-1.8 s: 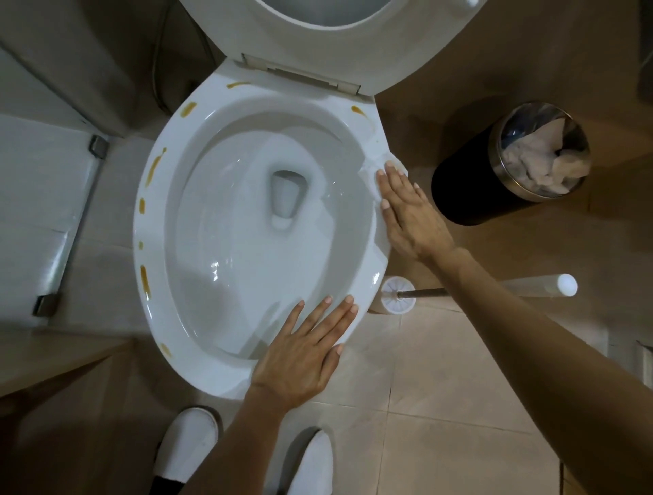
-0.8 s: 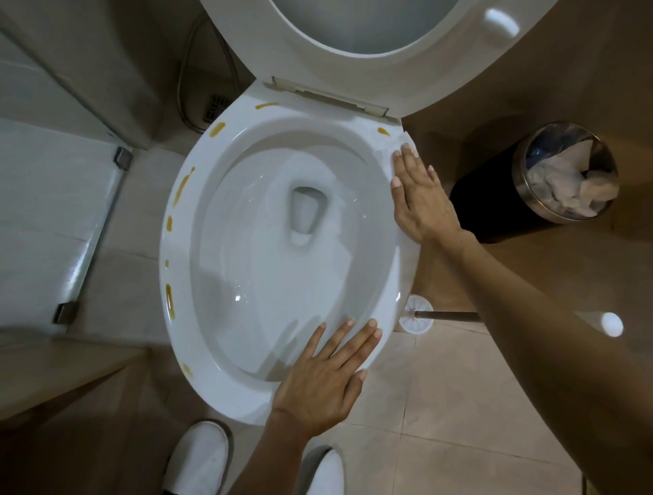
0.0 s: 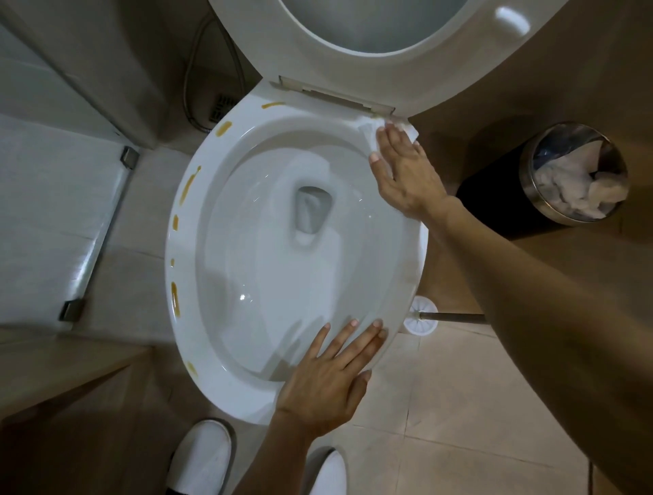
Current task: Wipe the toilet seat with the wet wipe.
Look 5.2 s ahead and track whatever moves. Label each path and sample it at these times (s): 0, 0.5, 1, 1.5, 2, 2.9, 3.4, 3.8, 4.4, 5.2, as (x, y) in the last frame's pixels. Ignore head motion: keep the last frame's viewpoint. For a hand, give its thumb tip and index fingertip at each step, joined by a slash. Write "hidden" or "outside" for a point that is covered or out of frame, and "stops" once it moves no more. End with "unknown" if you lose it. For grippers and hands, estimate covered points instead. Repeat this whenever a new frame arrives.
white wet wipe: (391, 137) (380, 136) (395, 155) (361, 138) (358, 141) (323, 129) (346, 134) (386, 168) (385, 167) (394, 191)
right hand: (375, 155)/(383, 126) (361, 156)/(366, 125) (384, 183)/(387, 149) (357, 166)/(356, 127) (355, 173)/(351, 132) (322, 173)/(307, 130) (342, 174)/(334, 129) (381, 203)/(369, 175) (382, 200)/(373, 179) (396, 215)/(392, 210)

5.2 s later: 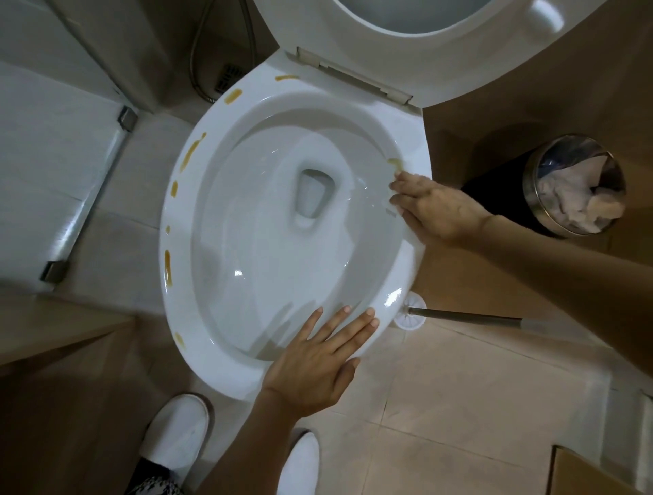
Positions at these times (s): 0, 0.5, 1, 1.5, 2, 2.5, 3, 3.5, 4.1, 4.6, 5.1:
white wet wipe: (401, 182) (403, 180) (399, 229) (393, 263) (406, 181) (403, 206) (386, 275) (377, 287) (351, 329) (303, 364) (276, 367)
left hand: (355, 359)/(369, 317) (354, 356)/(370, 316) (353, 357)/(369, 316) (353, 355)/(370, 315) (354, 356)/(370, 316) (354, 356)/(371, 317) (301, 388)/(320, 349) (238, 402)/(247, 354) (234, 406)/(239, 354) (229, 407)/(238, 356) (225, 406)/(238, 355)
right hand: (400, 206)/(396, 201) (402, 200)/(391, 193) (401, 242)/(389, 240) (395, 276)/(377, 269) (418, 212)/(401, 180) (411, 233)/(393, 206) (386, 299)/(367, 280) (377, 304)/(362, 285) (349, 334)/(334, 315) (312, 368)/(297, 346) (286, 381)/(270, 352)

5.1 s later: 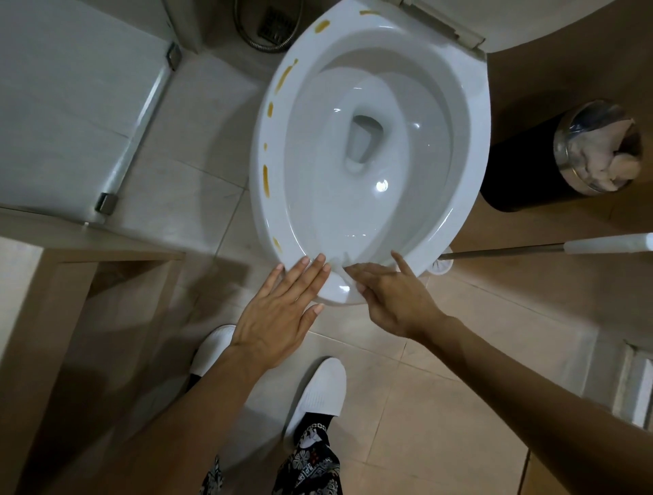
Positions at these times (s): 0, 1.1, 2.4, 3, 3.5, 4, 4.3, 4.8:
white wet wipe: (352, 277) (344, 279) (303, 266) (291, 244) (290, 228) (273, 189) (274, 166) (272, 140)
left hand: (317, 301)/(322, 263) (311, 304)/(312, 264) (339, 294)/(315, 258) (324, 269)/(291, 233) (324, 255)/(288, 219) (305, 218)/(275, 180) (311, 198)/(287, 157) (298, 178)/(291, 136)
right hand: (364, 287)/(345, 265) (334, 315)/(341, 276) (430, 198)/(463, 178) stops

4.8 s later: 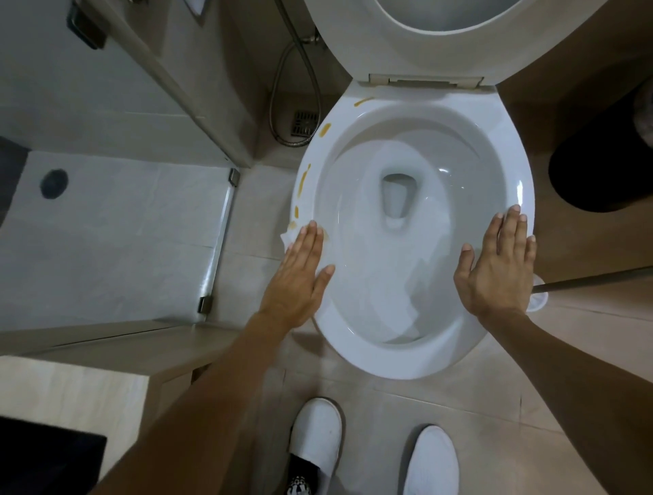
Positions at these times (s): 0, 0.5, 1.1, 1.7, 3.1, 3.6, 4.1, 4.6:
white wet wipe: (301, 239) (312, 269) (305, 249) (299, 224) (295, 211) (300, 185) (317, 303) (301, 210)
left hand: (330, 265)/(317, 228) (333, 304)/(328, 260) (346, 279)/(320, 242) (331, 252)/(311, 219) (331, 234)/(307, 204) (314, 207)/(305, 178) (330, 341)/(331, 305) (313, 238)/(311, 208)

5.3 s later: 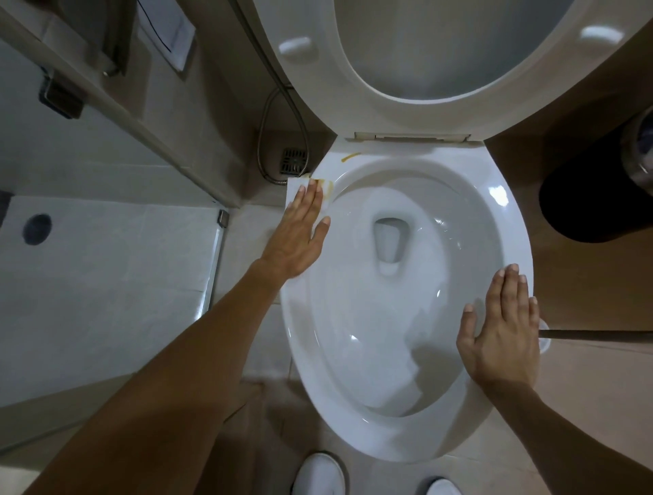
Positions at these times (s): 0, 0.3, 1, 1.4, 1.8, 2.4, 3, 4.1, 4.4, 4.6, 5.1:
white wet wipe: (307, 194) (319, 177) (312, 189) (322, 175) (349, 170) (345, 172) (404, 155) (400, 159) (368, 166) (336, 192) (327, 203)
left hand: (325, 217)/(316, 183) (337, 206)/(330, 171) (330, 216)/(325, 181) (348, 195)/(332, 164) (364, 189)/(360, 154) (358, 199)/(357, 164) (406, 192)/(417, 154) (384, 197)/(413, 171) (357, 208)/(380, 177) (339, 230)/(351, 195) (326, 236)/(339, 211)

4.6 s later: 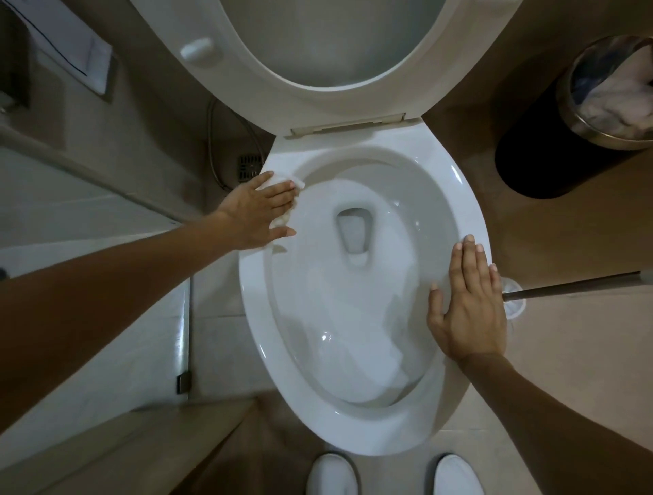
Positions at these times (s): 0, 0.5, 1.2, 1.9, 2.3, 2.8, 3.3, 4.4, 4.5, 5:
white wet wipe: (285, 194) (277, 207) (266, 280) (285, 351) (293, 360) (319, 396) (383, 417) (265, 294) (261, 269) (264, 191)
left hand: (293, 231)/(302, 194) (281, 240)/(292, 212) (290, 311)/(285, 277) (298, 362)/(303, 340) (304, 368)/(305, 350) (325, 399)/(331, 378) (395, 446)/(390, 393) (269, 320)/(270, 282) (265, 293)/(264, 256) (273, 215)/(274, 184)

